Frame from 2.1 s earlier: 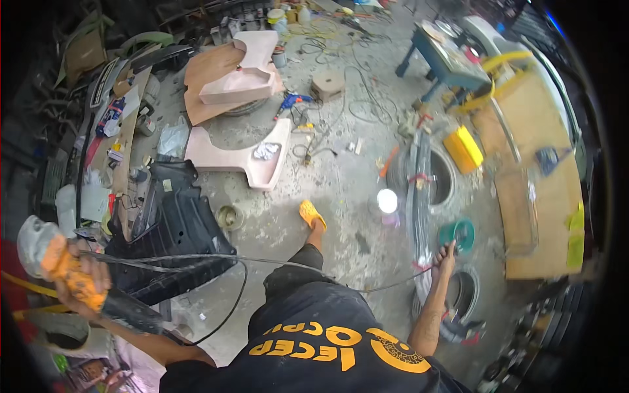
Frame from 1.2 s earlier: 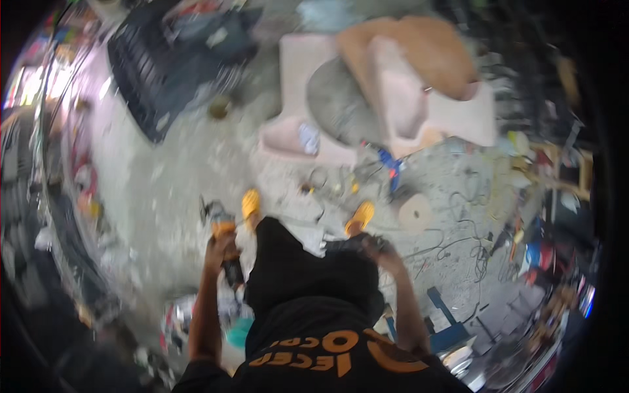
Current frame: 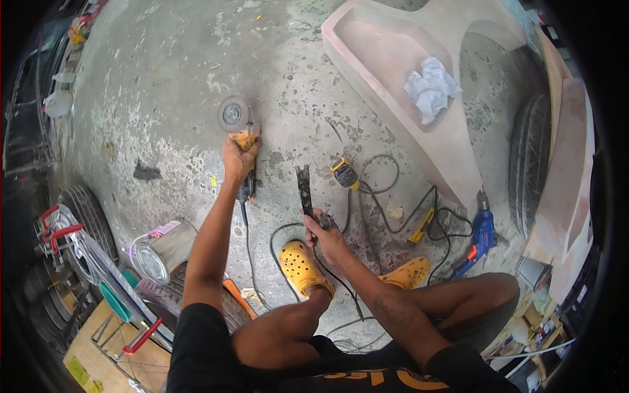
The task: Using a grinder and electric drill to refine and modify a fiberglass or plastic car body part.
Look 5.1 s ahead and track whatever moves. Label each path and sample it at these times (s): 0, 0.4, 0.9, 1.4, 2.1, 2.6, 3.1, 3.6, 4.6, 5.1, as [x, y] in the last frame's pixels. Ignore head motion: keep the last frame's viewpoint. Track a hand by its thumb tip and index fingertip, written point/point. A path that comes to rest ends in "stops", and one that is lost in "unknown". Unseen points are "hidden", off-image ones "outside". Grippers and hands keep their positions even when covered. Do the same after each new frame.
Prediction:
orange angle grinder: [244, 145] [242, 150] [242, 150] [242, 150] [242, 150] [242, 150] [242, 150] [234, 143] [209, 203] [194, 230]
yellow and black extension socket: [345, 174] [345, 174] [345, 174] [353, 169] [349, 165] [346, 167] [341, 161] [323, 117] [339, 119] [339, 119]
flat black strip: [305, 193] [298, 178] [281, 177] [288, 181] [279, 179] stops
grinder's black power cord and plug: [322, 220] [312, 205] [302, 193] [299, 188] [311, 176] [314, 175] [310, 167] [314, 114] stops
left hand: [258, 143]/[245, 137] [283, 174]/[276, 177] [283, 169]/[287, 182] [301, 196]/[295, 187] [313, 182]/[312, 172] [317, 177]/[315, 175] [318, 165]/[316, 163] [244, 153]/[234, 148] [200, 203]/[212, 184] [191, 230]/[194, 209]
right hand: [305, 219]/[300, 215] [295, 202]/[291, 198] [299, 203]/[305, 199] [344, 184]/[353, 162] [357, 178]/[343, 157] [356, 179]/[343, 158] [351, 175]/[342, 154] [351, 158]/[343, 136] [391, 241]/[393, 223] [315, 233]/[310, 224]

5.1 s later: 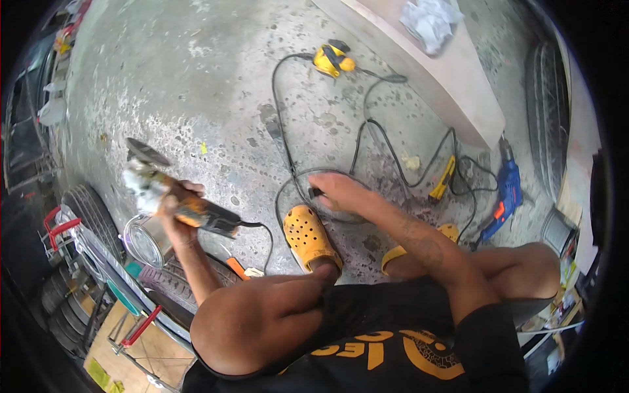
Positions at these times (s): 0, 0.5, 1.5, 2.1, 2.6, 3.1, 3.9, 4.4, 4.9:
orange angle grinder: [177, 198] [207, 190] [208, 199] [215, 197] [212, 203] [209, 193] [213, 189] [212, 183] [234, 179]
black two-prong plug with long cable: [314, 192] [292, 118] [299, 117] [299, 117] [280, 131] [287, 140] [287, 140] [287, 140] [279, 132]
left hand: [172, 198]/[178, 178] [200, 179]/[210, 170] [196, 186]/[205, 175] [207, 186]/[217, 176] [204, 191]/[210, 182] [186, 179]/[193, 171] [210, 177]/[210, 170] [226, 178]/[225, 177] [248, 183]/[235, 172]
right hand: [320, 195]/[314, 184] [290, 155]/[295, 128] [327, 98]/[318, 78] [307, 117]/[313, 100] [285, 147]/[283, 124] [267, 215]/[269, 210] [255, 227]/[270, 223] [288, 144]/[298, 129] [284, 139]/[283, 128]

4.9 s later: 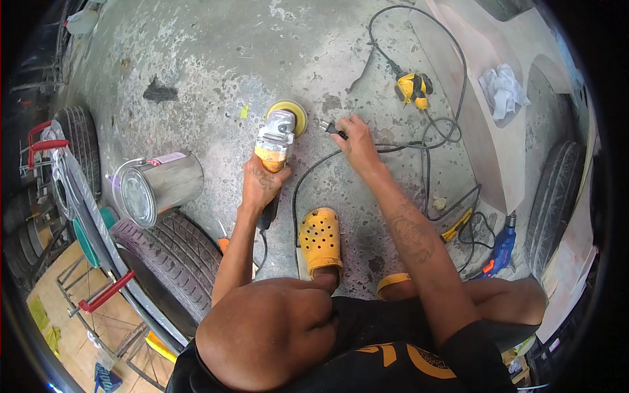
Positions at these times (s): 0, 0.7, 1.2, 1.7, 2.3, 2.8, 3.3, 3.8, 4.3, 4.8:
orange angle grinder: [272, 157] [285, 158] stops
left hand: [285, 167]/[273, 151] [298, 166]/[283, 151] stops

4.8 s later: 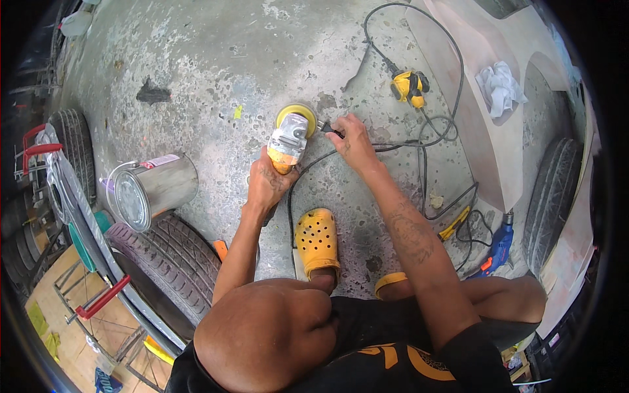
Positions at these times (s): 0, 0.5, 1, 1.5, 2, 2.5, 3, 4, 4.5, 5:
orange angle grinder: [283, 161] [259, 159] [261, 161] [284, 162] stops
left hand: [295, 169]/[280, 152] [274, 165]/[263, 152] [278, 169]/[266, 156] [295, 169]/[282, 153] stops

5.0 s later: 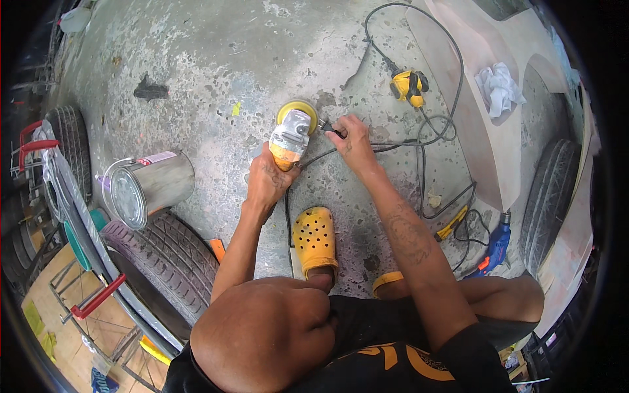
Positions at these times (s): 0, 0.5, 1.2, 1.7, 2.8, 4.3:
orange angle grinder: [284, 158] [284, 158] [284, 158] [260, 153] [267, 157] [287, 155]
left hand: [296, 166]/[281, 148] [297, 167]/[282, 148] [294, 166]/[280, 148] [276, 159]/[264, 146] [281, 164]/[267, 149] [299, 166]/[282, 148]

